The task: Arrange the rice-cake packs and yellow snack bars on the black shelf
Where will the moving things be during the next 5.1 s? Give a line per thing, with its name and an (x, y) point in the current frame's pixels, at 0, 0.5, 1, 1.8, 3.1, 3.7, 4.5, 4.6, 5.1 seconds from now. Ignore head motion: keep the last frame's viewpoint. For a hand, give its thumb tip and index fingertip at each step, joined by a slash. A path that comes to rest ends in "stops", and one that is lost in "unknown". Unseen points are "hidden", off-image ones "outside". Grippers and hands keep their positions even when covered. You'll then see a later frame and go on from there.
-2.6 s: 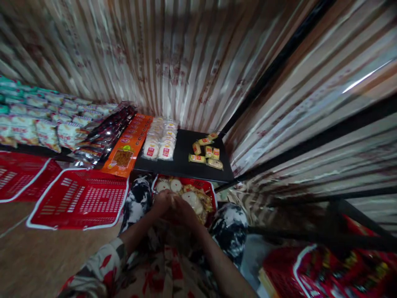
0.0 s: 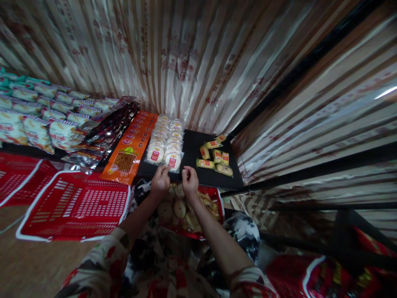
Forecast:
white rice-cake pack with red label: hidden (167, 192) (168, 192) (175, 192) (167, 184) (159, 169) (156, 160) stops
left hand: (167, 175)/(171, 167) (168, 201)/(171, 195) unknown
right hand: (184, 171)/(184, 168) (178, 195)/(172, 192) (171, 201)/(165, 199) (182, 193)/(176, 192) (173, 190)/(173, 188) (165, 173)/(163, 172) (159, 172)/(158, 164) (159, 173)/(157, 165) (174, 187)/(168, 182)

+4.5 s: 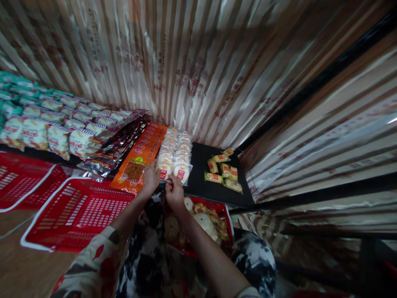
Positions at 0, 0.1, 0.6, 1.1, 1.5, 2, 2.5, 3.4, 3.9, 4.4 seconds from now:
white rice-cake pack with red label: hidden hidden hidden hidden (183, 224) (187, 227) (192, 231) (190, 232) (190, 215) (187, 204)
left hand: (158, 169)/(158, 160) (159, 169)/(158, 161) (166, 180)/(168, 173) (179, 226)/(183, 218) (181, 230)/(180, 221) (181, 229)/(181, 224) (189, 225)/(190, 225) (184, 223)/(186, 214) (183, 216)/(180, 206) (183, 212)/(176, 202)
right hand: (167, 184)/(166, 175) (167, 185)/(165, 176) (182, 201)/(176, 195) (185, 229)/(182, 219) (185, 234)/(181, 224) (190, 239)/(190, 234) (189, 233)/(187, 222) unknown

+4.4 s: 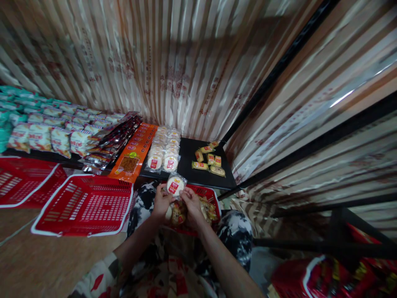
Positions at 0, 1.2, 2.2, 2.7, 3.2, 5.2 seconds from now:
white rice-cake pack with red label: (176, 185) (170, 167) stops
white rice-cake pack with red label: hidden hidden hidden (175, 212) (179, 202) (173, 180)
left hand: (173, 193)/(167, 186) (166, 180)/(171, 172) (169, 213)/(173, 206) (175, 219)/(176, 211) (174, 202)/(176, 195) (169, 196)/(166, 187)
right hand: (180, 192)/(181, 190) (175, 170)/(177, 168) (169, 218)/(162, 211) (175, 217)/(171, 211) (188, 197)/(184, 206) (177, 183)/(179, 179)

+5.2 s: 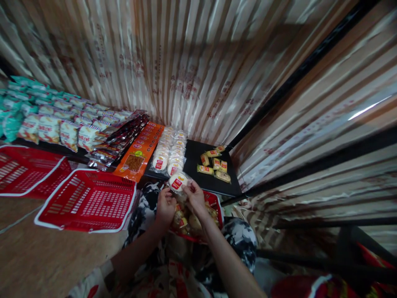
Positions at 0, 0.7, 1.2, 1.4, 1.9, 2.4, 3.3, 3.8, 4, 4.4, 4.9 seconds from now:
white rice-cake pack with red label: (179, 183) (158, 169) (159, 167) (161, 166) (161, 163) (162, 163) (162, 159) stops
left hand: (173, 198)/(171, 189) (161, 174)/(156, 164) (162, 174)/(158, 164) (162, 172)/(158, 163) (163, 168)/(160, 158) (163, 168)/(160, 158) (163, 163)/(159, 156) (163, 163)/(159, 155) (163, 164)/(160, 156) (165, 163)/(159, 155) (178, 180)/(181, 174)
right hand: (182, 186)/(184, 183) (163, 169)/(165, 166) (174, 175)/(174, 167) (173, 175)/(175, 167) (174, 175)/(175, 167) (171, 140)/(172, 132) (163, 131)/(168, 128) (164, 127)/(167, 127) (173, 123)/(172, 124) (190, 139)/(186, 140) (186, 142)/(186, 138)

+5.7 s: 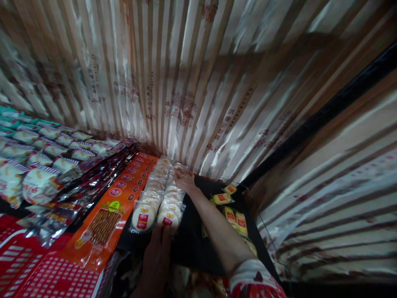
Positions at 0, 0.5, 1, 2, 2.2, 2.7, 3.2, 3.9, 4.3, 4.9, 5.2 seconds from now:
white rice-cake pack with red label: hidden hidden hidden (176, 280) (177, 280) (180, 294) outside outside outside (161, 242) (163, 231)
left hand: (163, 238)/(169, 226) (165, 233)/(169, 224) (165, 236)/(169, 229) (165, 293)/(167, 277) unknown
right hand: (174, 172)/(174, 169) (176, 169)/(176, 167) (185, 173)/(183, 168) outside/(171, 290) outside/(173, 287) outside outside outside outside (169, 249)/(169, 242) (170, 237)/(172, 229)

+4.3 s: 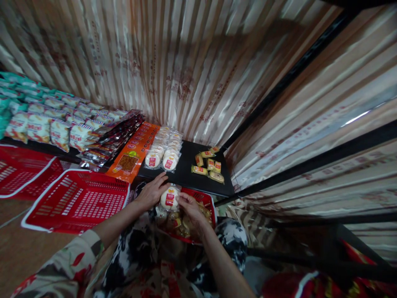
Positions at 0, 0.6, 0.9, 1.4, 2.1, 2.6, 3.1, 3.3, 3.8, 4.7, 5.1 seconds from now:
white rice-cake pack with red label: (170, 198) (168, 168) (169, 166) (170, 165) (168, 164) stops
white rice-cake pack with red label: hidden hidden hidden hidden hidden hidden hidden hidden (170, 206) (173, 191) (171, 184)
left hand: (164, 190)/(171, 187) (161, 180)/(164, 170) (163, 178)/(167, 170) (165, 176)/(167, 168) (162, 166)/(157, 157) (167, 186)/(171, 183) (162, 210)/(163, 206) (165, 210)/(165, 206) (168, 197)/(169, 200) (170, 191)/(169, 191) (167, 185)/(164, 183)
right hand: (177, 198)/(175, 197) (173, 170)/(172, 170) (173, 169)/(174, 167) (174, 169)/(177, 162) (171, 167)/(177, 159) (177, 180)/(179, 174) (169, 213)/(164, 211) (171, 213)/(165, 211) (168, 212)/(167, 202) (177, 189)/(178, 187) (173, 185)/(175, 187)

